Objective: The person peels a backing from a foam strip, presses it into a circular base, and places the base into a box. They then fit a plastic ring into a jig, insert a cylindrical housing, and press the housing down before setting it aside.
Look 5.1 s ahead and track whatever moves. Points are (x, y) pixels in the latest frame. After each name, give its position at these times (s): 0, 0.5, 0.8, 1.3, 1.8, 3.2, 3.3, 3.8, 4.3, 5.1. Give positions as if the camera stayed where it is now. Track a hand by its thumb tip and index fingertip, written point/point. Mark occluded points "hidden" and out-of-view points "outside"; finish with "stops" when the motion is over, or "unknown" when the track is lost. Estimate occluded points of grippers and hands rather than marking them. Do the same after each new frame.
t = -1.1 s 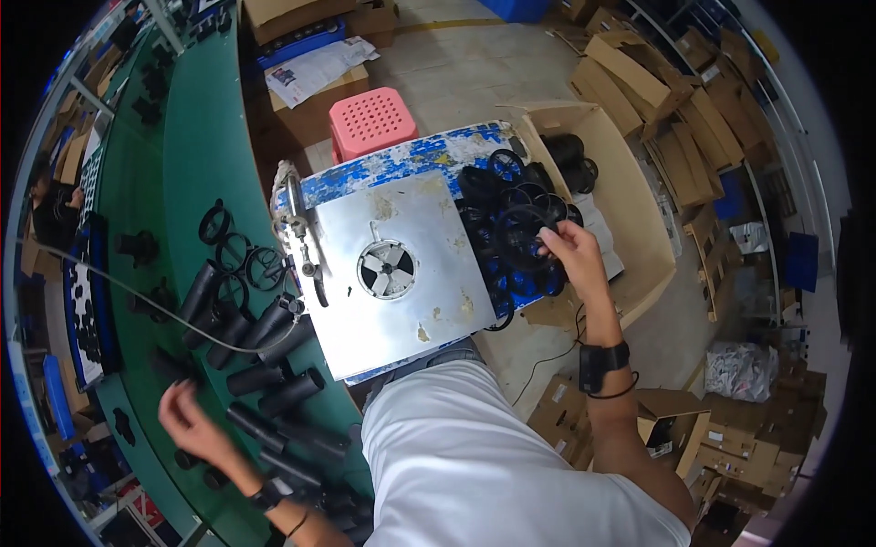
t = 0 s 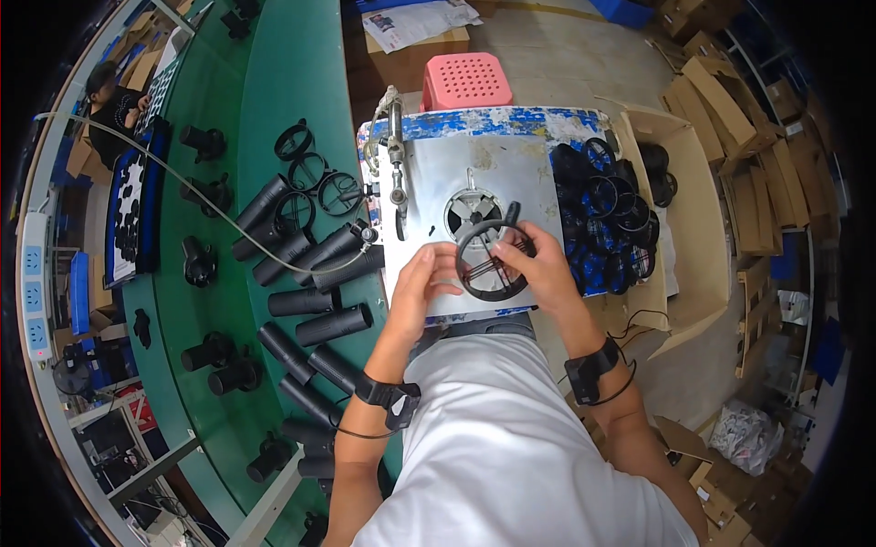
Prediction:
black plastic ring with cross spokes: (493, 260) (489, 258) (481, 235) (480, 215) stops
black cylindrical housing: (334, 324) (334, 324) (334, 324) (334, 324) (334, 324) (334, 324) (334, 324) (337, 325) (337, 313) (514, 231)
left hand: (447, 252)/(466, 251) (483, 257)/(467, 248) (476, 232)/(462, 208) (467, 214)/(459, 182) (364, 210)/(365, 195) (490, 252)/(473, 243) (490, 252)/(473, 243) (340, 322)/(329, 304) (343, 335)/(310, 310) (443, 271)/(454, 268)
right hand: (496, 249)/(499, 243) (493, 261)/(493, 231) (489, 232)/(492, 205) (488, 224)/(491, 187) (476, 248)/(492, 183) (490, 202)/(507, 189) (489, 201)/(507, 188) (528, 213)/(536, 221) (538, 225)/(538, 220) (529, 260)/(527, 221)

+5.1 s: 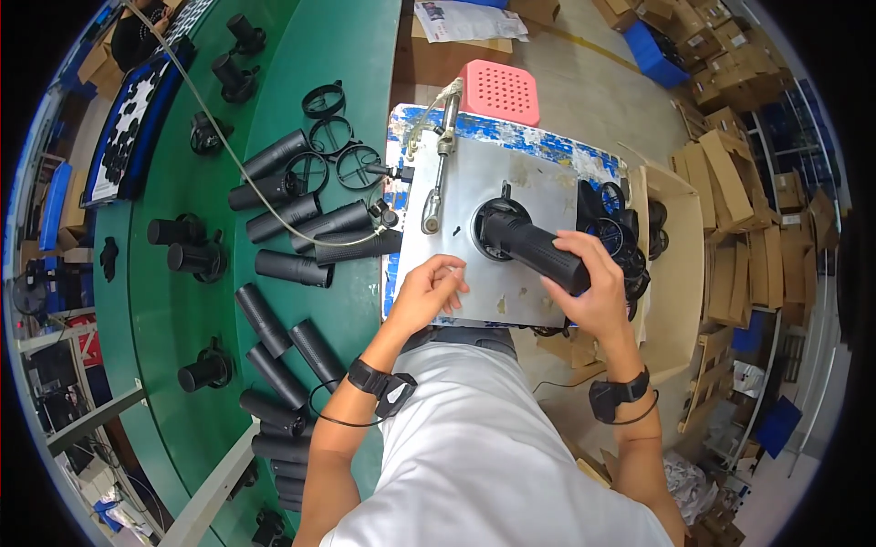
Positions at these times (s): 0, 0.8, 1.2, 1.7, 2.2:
black cylindrical housing: (539, 250) (512, 220) (520, 210) (523, 225) (521, 225)
right hand: (552, 282)/(563, 246) (509, 232)/(524, 199) (514, 223)/(513, 186) (512, 239)/(519, 203) (510, 239)/(526, 203)

